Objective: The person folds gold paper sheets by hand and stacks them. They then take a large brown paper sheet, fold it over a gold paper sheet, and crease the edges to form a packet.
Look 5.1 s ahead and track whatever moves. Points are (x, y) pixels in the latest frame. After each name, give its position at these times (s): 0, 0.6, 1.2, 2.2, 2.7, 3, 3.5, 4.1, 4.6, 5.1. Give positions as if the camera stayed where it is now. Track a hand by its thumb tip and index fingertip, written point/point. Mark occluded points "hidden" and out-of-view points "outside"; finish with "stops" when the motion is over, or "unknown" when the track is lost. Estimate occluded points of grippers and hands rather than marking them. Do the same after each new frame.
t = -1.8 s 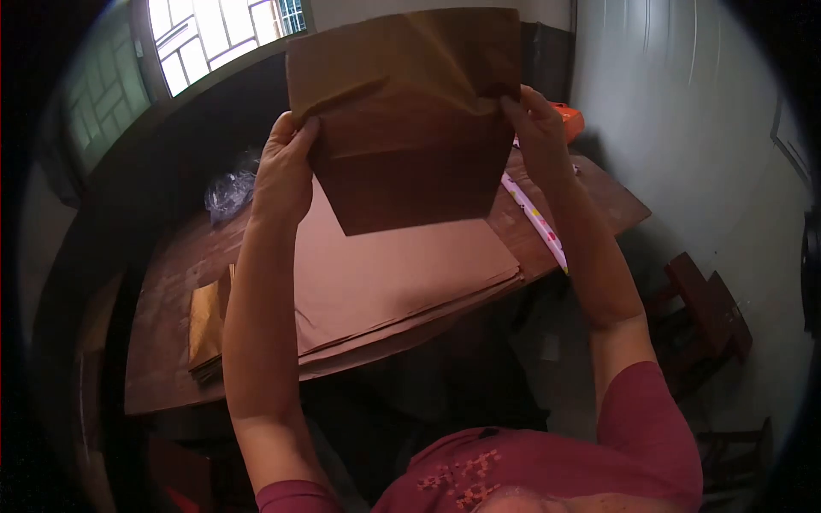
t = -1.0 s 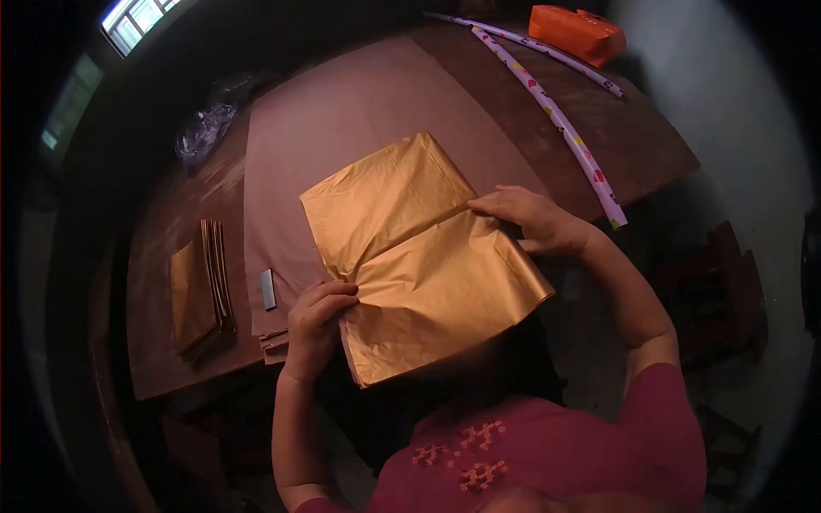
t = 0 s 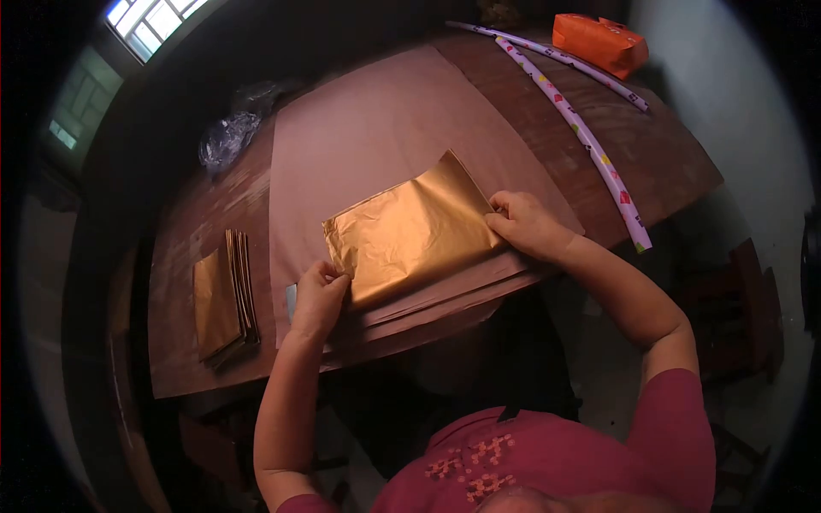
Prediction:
gold foil paper sheets: (413, 233) (414, 233) (414, 232) (411, 224) (441, 213) (451, 211) (450, 210) (446, 217) (443, 206) (437, 206)
left hand: (347, 272)/(342, 276) (344, 273)/(337, 275) (341, 286)/(331, 272) (347, 288)/(330, 271) (428, 187)/(422, 169) (434, 182)/(436, 174) (431, 180)/(432, 175) (449, 172)/(456, 164) (444, 176)/(454, 163) (439, 177)/(451, 160)
right hand: (489, 218)/(491, 212) (495, 215)/(498, 198) (496, 219)/(494, 206) (492, 222)/(493, 204) (500, 224)/(501, 216) (501, 224)/(498, 214) (503, 222)/(500, 211) (517, 205)/(510, 196) (491, 235)/(489, 188) (488, 248)/(479, 186)

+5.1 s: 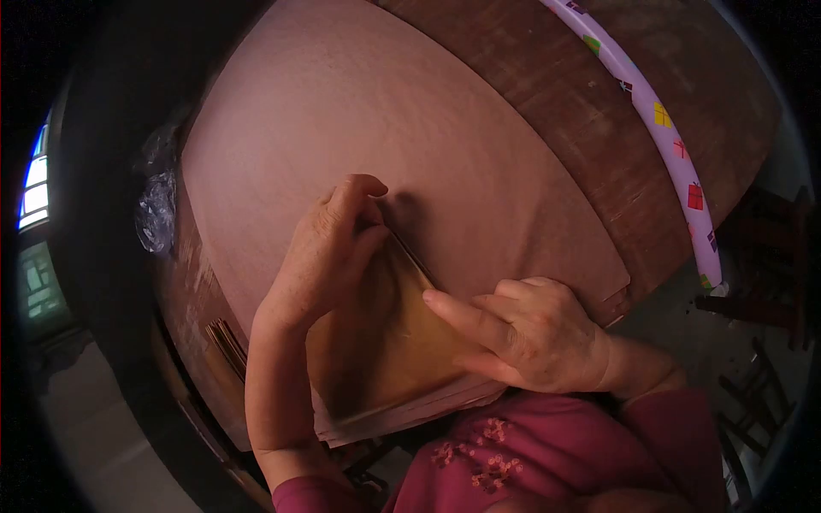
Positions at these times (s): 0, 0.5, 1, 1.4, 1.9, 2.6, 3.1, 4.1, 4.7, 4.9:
gold foil paper sheets: (378, 331) (388, 334) (382, 328) (381, 326) (382, 326) (338, 332) (342, 334) (330, 332) (362, 332) (356, 340)
left hand: (373, 231)/(380, 193) (381, 234)/(374, 206) (370, 233)/(358, 212) (364, 226)/(361, 213) (376, 226)/(364, 212) (444, 347)/(422, 276) (436, 350)/(409, 285) (393, 338)/(355, 304) (361, 348)/(310, 297) (336, 356)/(280, 307)
right hand: (473, 358)/(430, 295) (471, 366)/(450, 322) (474, 364)/(449, 320) (472, 363)/(450, 322) (473, 364)/(451, 320) (463, 359)/(435, 320) (460, 353)/(432, 326) (362, 321)/(354, 253) (388, 307)/(365, 256) (386, 308)/(364, 256)

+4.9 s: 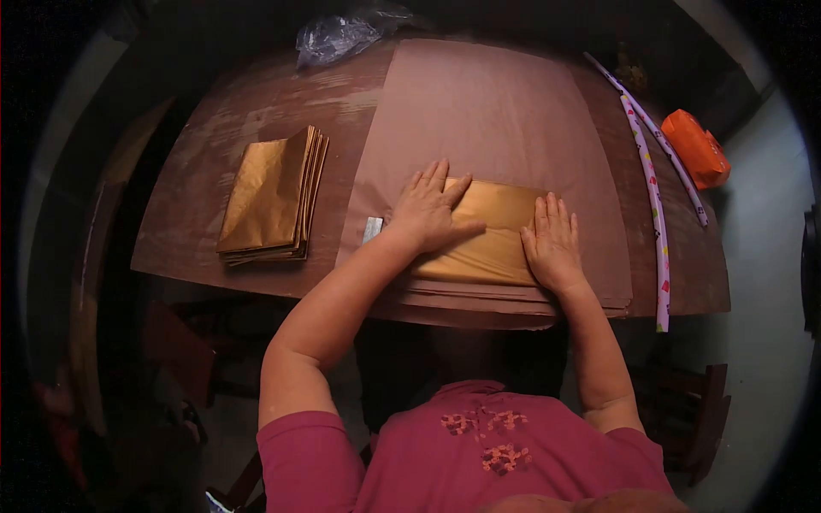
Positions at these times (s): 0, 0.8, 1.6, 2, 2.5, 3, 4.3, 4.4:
gold foil paper sheets: (485, 233) (471, 226) (487, 233) (481, 230) (516, 223) (529, 158) (526, 225) (527, 225)
left hand: (482, 225)/(465, 171) (526, 253)/(512, 213) (483, 281)/(469, 216) (450, 284)/(455, 271) (452, 230)/(463, 224) (442, 79)/(401, 44) (493, 242)/(497, 232) (496, 241)/(500, 233)

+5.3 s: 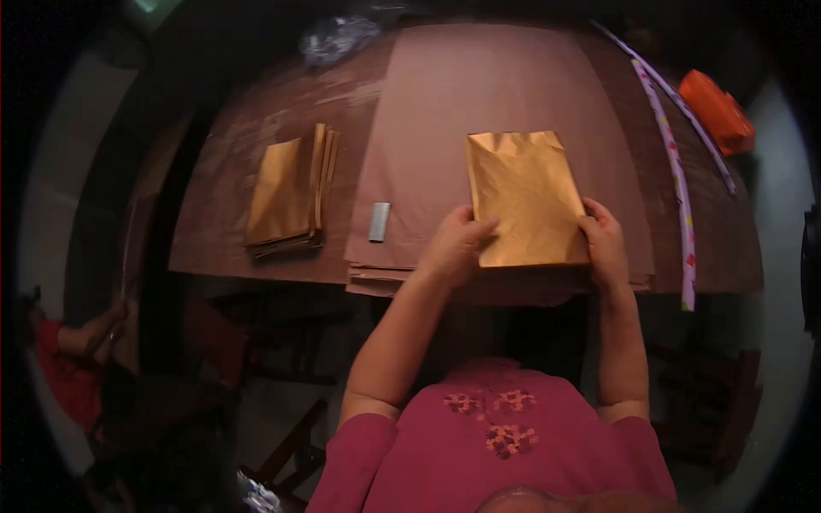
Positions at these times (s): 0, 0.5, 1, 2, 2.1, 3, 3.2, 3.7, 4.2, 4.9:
gold foil paper sheets: (526, 201) (417, 138) (283, 185) (294, 186) (293, 187) (299, 194) (297, 194) (280, 185) stops
small metal blade: (380, 222) (380, 222) (380, 222) (380, 222) (380, 222) (380, 222) (380, 222) (380, 222) (384, 218) (337, 166)
left hand: (498, 216)/(499, 208) (367, 152)/(375, 146) (249, 204)/(255, 205) (248, 201)/(241, 207) (254, 177)/(247, 179) (289, 148)/(293, 138) (289, 149)/(293, 140) (377, 199)/(368, 184) (387, 223)/(379, 209) (335, 172)/(323, 182)
right hand: (581, 213)/(573, 198) (580, 215)/(574, 202) (579, 218)/(577, 204) (575, 219)/(575, 205) (575, 220)/(575, 206) (573, 227)/(572, 211) (573, 227)/(572, 212) (573, 225)/(571, 213) (572, 222)/(569, 213) (620, 213)/(601, 200)

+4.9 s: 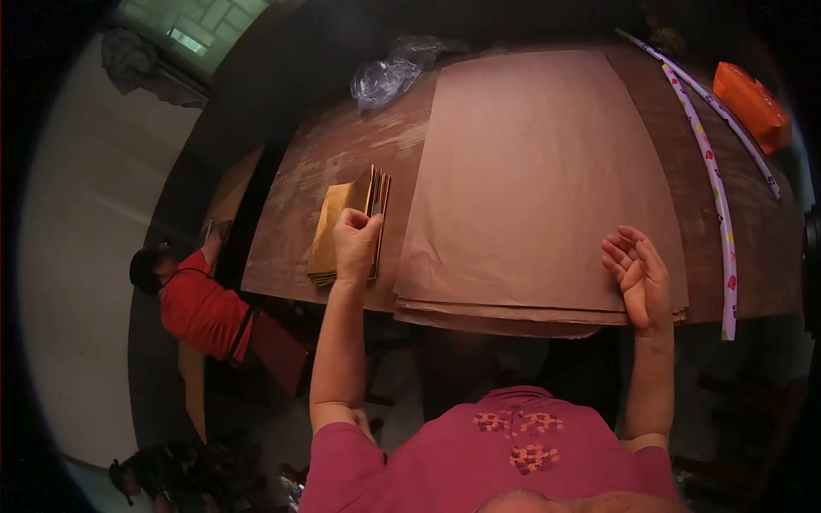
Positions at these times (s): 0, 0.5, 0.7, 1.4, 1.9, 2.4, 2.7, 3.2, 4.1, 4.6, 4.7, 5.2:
small metal blade: (377, 210) (408, 160) stops
large brown paper sheets: (536, 173) (536, 173) (536, 173) (565, 191) (574, 191) (574, 192) (572, 188) (572, 187) (585, 190) stops
left hand: (379, 215)/(369, 223) (408, 160)/(399, 161) (408, 154)/(397, 158) (520, 266)/(532, 249) (593, 299)/(603, 257) (612, 291)/(622, 259) (611, 289)/(619, 258) (624, 304)/(628, 260) (619, 312)/(637, 276) (617, 306)/(634, 276) stops
right hand: (643, 239)/(624, 227) (671, 296)/(658, 276) (690, 296)/(680, 282) (717, 299)/(712, 289) (692, 306)/(691, 293) (694, 307)/(694, 292) (693, 303)/(696, 285) (685, 307)/(686, 292) stops

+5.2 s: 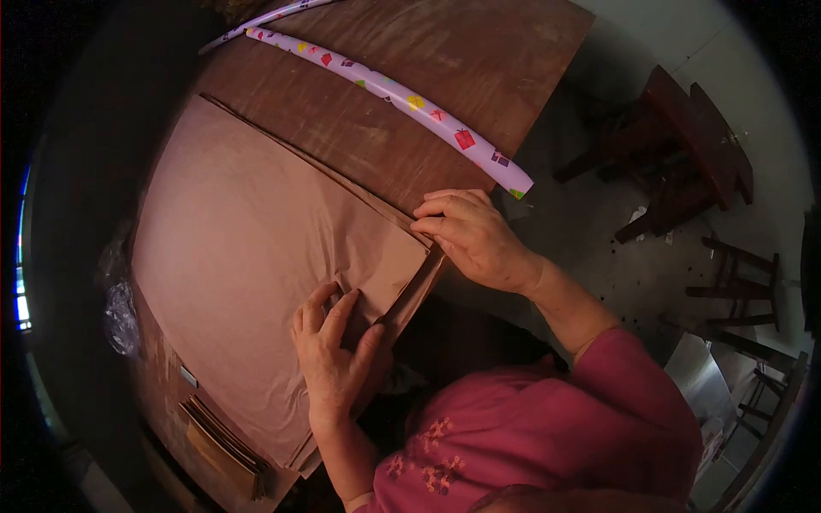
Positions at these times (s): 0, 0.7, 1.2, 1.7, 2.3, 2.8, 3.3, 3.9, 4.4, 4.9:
large brown paper sheets: (260, 258) (259, 258) (256, 258) (251, 259) (251, 256) (246, 264) (226, 277) (223, 321) (217, 344) (214, 357)

